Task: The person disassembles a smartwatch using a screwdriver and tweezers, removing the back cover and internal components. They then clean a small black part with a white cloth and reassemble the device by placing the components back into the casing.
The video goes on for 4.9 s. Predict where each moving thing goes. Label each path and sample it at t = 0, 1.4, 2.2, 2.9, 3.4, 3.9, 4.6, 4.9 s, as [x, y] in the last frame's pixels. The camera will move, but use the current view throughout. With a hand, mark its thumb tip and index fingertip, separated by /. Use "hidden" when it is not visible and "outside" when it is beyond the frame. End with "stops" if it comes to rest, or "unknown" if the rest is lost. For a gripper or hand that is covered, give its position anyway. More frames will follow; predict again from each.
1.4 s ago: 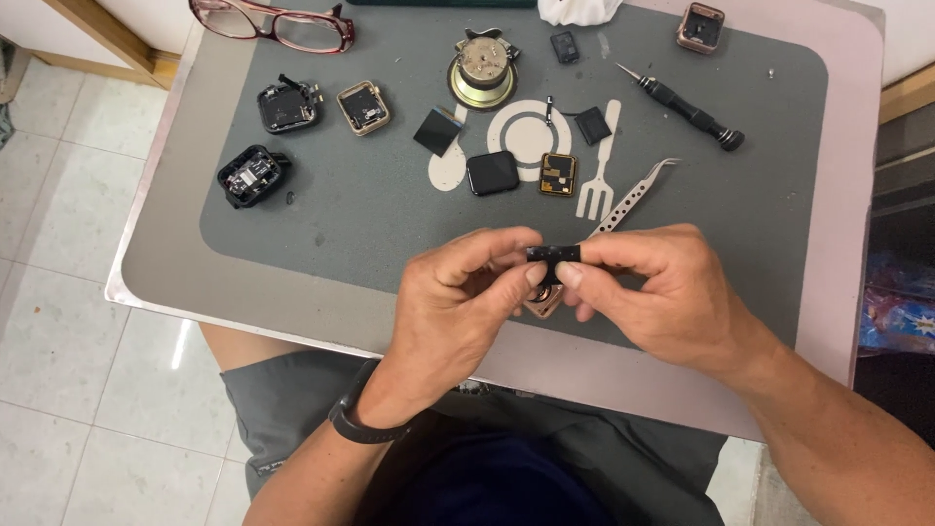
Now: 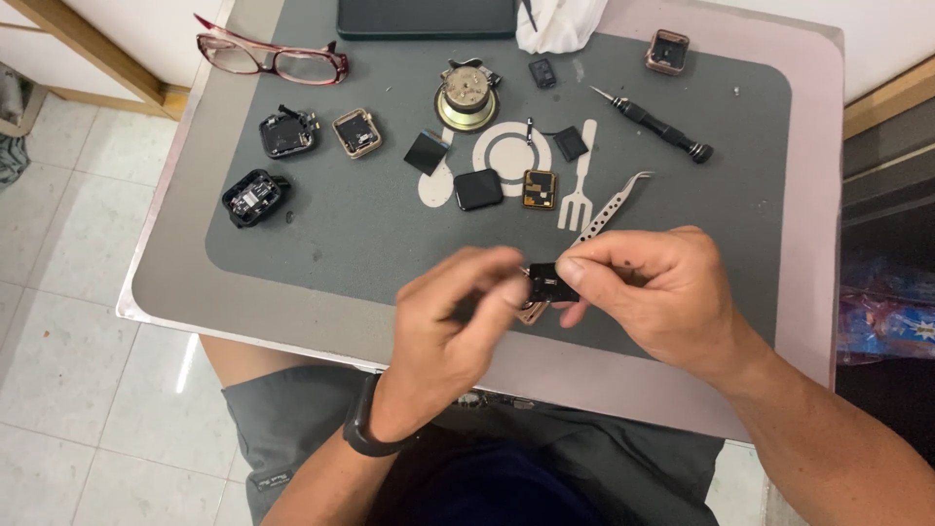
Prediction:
thin black square part: [549, 282] [426, 260] [424, 249] stops
black precision screwdriver: [656, 126] [649, 120] [518, 240] [624, 108] [582, 77] [570, 85] stops
left hand: [522, 286]/[525, 265] [408, 264]/[409, 244] [462, 271]/[460, 248] [467, 85]/[471, 84] [476, 122]/[487, 39] [472, 118]/[478, 31] [474, 114]/[476, 69] [481, 104]/[476, 80]
right hand: [565, 263]/[557, 288] [667, 140]/[663, 122] [530, 223]/[511, 203] [641, 92]/[661, 45] [579, 61]/[609, 8] [567, 68]/[593, 17] [575, 63]/[597, 24] [576, 61]/[596, 29]

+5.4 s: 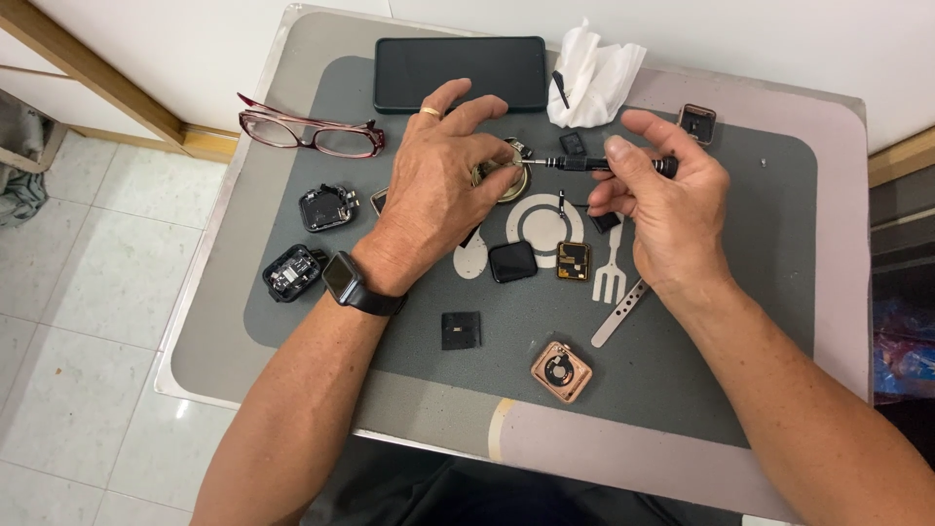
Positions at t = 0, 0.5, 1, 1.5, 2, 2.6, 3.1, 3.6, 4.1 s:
left hand: [511, 167]/[507, 169] [508, 166]/[510, 173] [515, 163]/[514, 165] [509, 165]/[512, 172] [524, 174]/[519, 156] [516, 158]/[520, 159] [515, 153]/[518, 156] [515, 150]/[514, 161] [513, 136]/[487, 177]
right hand: [612, 143]/[622, 119] [615, 140]/[622, 119] [612, 143]/[620, 121] [618, 139]/[625, 118] [620, 140]/[624, 119] [622, 139]/[626, 116] [628, 137]/[636, 110] [623, 140]/[640, 106] [611, 165]/[639, 107]

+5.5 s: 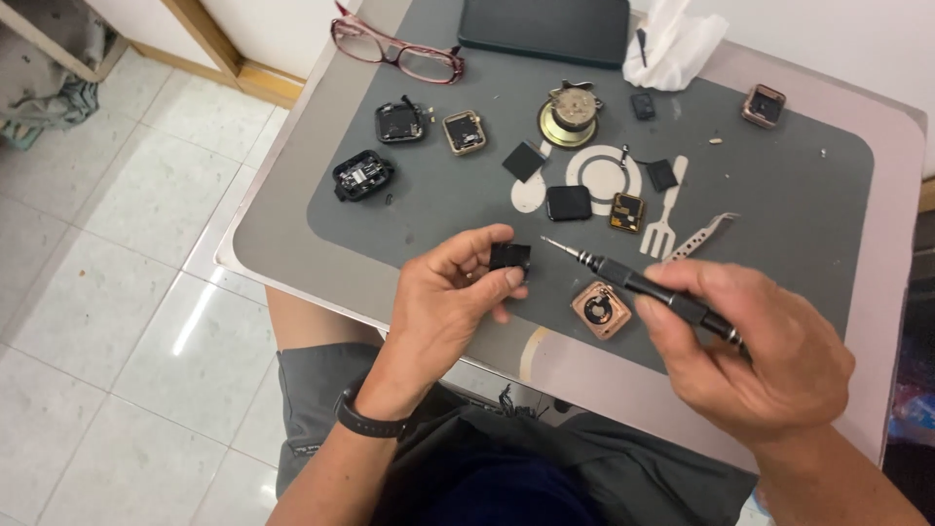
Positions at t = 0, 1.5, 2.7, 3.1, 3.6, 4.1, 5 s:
black precision screwdriver: [647, 289] [607, 293] [596, 293] [606, 296] [597, 287] [603, 284] [613, 282]
right hand: [649, 283]/[663, 274] [598, 300]/[626, 287] [593, 303]/[609, 282] [602, 303]/[623, 273] [597, 294]/[621, 270] [607, 284]/[633, 254] [606, 280]/[649, 242]

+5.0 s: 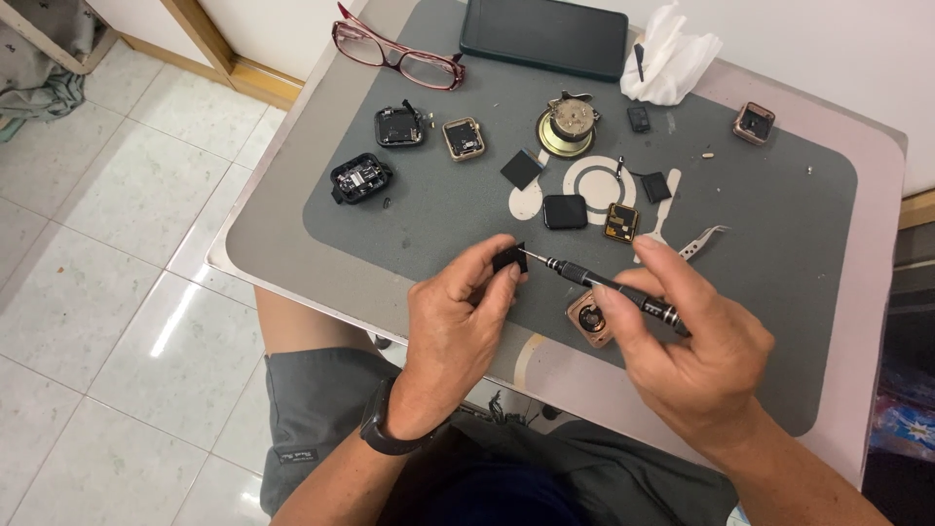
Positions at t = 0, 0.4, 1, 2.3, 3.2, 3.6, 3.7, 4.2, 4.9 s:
black precision screwdriver: [609, 288] [608, 288] [605, 288] [618, 288] [633, 272] [635, 275] [636, 276] [639, 282] [611, 298]
left hand: [514, 270]/[512, 240] [508, 266]/[509, 239] [512, 269]/[514, 241] [518, 276]/[522, 243] [534, 282]/[534, 258] [531, 281]/[534, 262] [531, 282]/[534, 263] [526, 276]/[527, 248] [500, 259]/[511, 249]
right hand: [602, 286]/[646, 249] [612, 288]/[649, 261] [607, 288]/[641, 260] [623, 283]/[666, 226] [644, 258]/[663, 197] [645, 262]/[673, 200] [649, 264]/[675, 202] [640, 277]/[681, 211] [612, 296]/[648, 271]

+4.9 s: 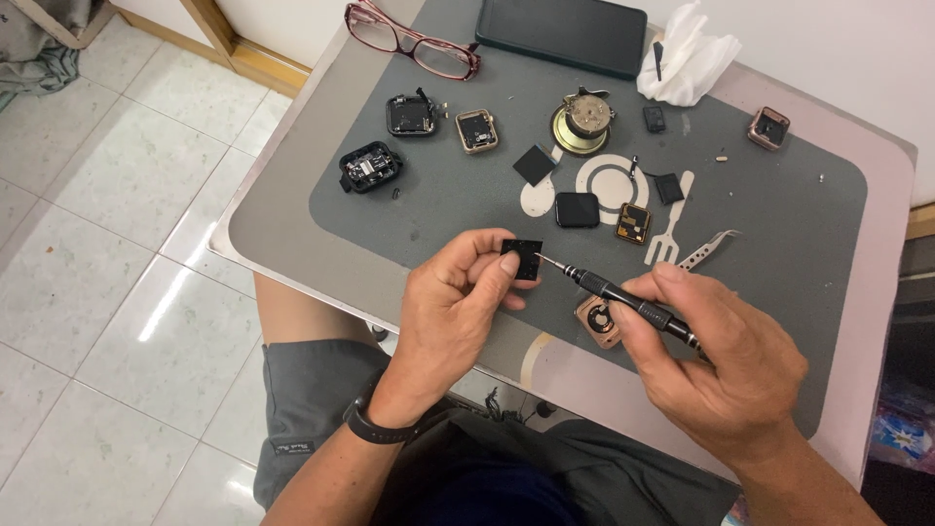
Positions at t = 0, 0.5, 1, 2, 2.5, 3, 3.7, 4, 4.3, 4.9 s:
thin black square part: [523, 259] [522, 255] [525, 255] [464, 217] [406, 200] [149, 194] [184, 235] [336, 246] [474, 262] [522, 250]
black precision screwdriver: [625, 301] [622, 300] [618, 299] [545, 316] [540, 282] [674, 222] [690, 239] [668, 278] [679, 286] [690, 290]
rose gold watch casing with round sensor: [599, 320] [599, 320] [599, 320] [600, 348] [601, 358] [618, 348] stops
left hand: [512, 256]/[523, 247] [511, 254]/[520, 242] [517, 258]/[522, 241] [443, 218]/[456, 206] [392, 206]/[416, 200] [131, 216]/[155, 193] [168, 238]/[194, 253] [309, 246]/[314, 247] [448, 253]/[456, 254] [511, 229]/[505, 264]
right hand: [625, 298]/[665, 275] [618, 300]/[654, 277] [612, 298]/[648, 277] [546, 325]/[539, 310] [567, 283]/[542, 273] [687, 230]/[673, 202] [695, 255]/[684, 234] [657, 294]/[659, 260] [651, 301]/[654, 269] [649, 303]/[645, 277]

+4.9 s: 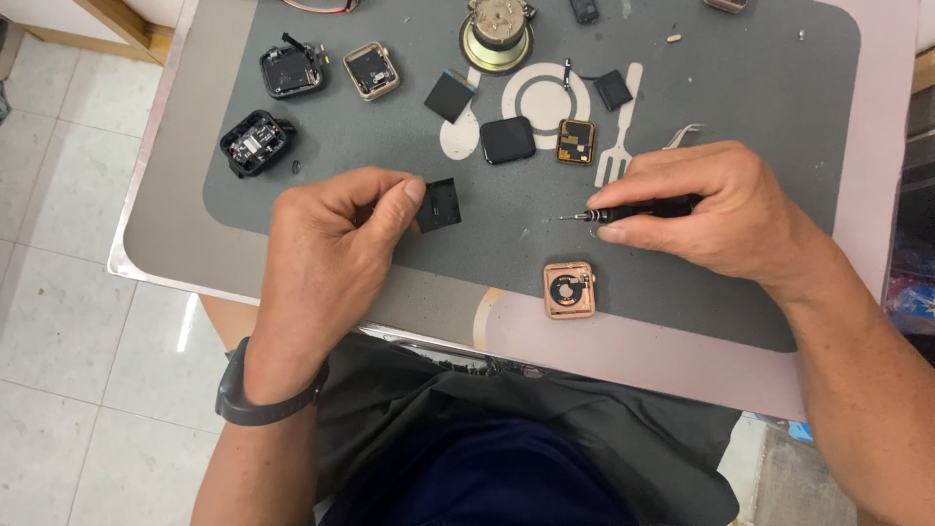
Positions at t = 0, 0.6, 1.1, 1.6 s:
thin black square part: [437, 205] [425, 219] stops
black precision screwdriver: [643, 209] [720, 111] [734, 57] [734, 56]
black rounded watch screen: [507, 140] [507, 140] [526, 125] [517, 100]
left hand: [415, 184]/[421, 224] [366, 177]/[357, 206] [503, 148]/[488, 135] [495, 111]/[457, 124]
right hand: [602, 232]/[591, 205] [681, 117]/[689, 90] [726, 67]/[714, 73] [724, 66]/[713, 64]

